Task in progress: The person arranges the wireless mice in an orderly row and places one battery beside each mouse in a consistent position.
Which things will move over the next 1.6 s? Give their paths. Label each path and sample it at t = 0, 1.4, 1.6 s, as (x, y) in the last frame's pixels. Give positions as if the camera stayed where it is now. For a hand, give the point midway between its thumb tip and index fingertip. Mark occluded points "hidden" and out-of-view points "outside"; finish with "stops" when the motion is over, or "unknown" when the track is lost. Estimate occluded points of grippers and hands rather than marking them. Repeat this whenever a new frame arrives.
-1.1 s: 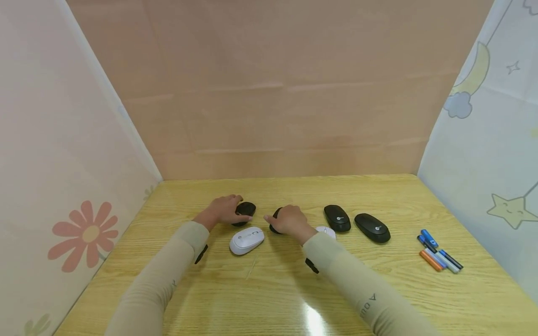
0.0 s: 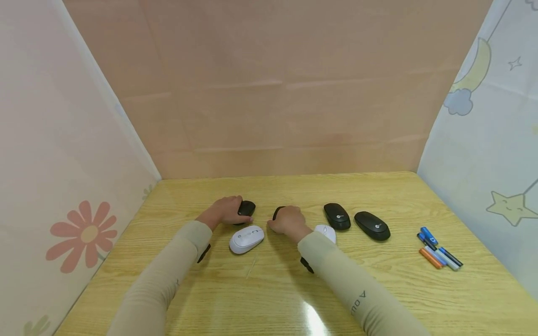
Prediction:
black wireless mouse: (243, 213) (243, 204) (245, 199)
left hand: (250, 212) (249, 202) (249, 198)
right hand: (279, 227) (283, 214) (287, 208)

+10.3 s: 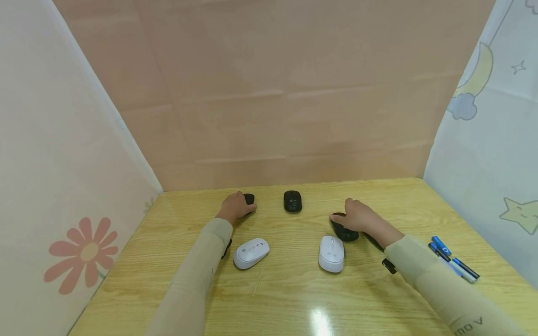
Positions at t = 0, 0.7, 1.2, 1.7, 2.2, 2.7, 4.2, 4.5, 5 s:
black wireless mouse: (344, 226) (344, 227) (344, 226) (344, 227) (344, 226) (344, 225) (336, 199) stops
right hand: (345, 216) (347, 223) (346, 226) (347, 226) (347, 225) (345, 226) (337, 203) stops

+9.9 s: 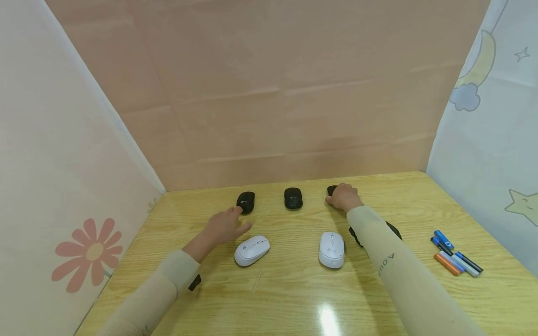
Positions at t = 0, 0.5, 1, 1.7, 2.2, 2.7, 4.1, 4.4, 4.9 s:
white wireless mouse: (252, 250) (252, 250) (252, 250) (252, 250) (252, 250) (252, 249) (240, 228) stops
left hand: (249, 220) (255, 236) (258, 247) (260, 252) (260, 252) (260, 251) (243, 226) stops

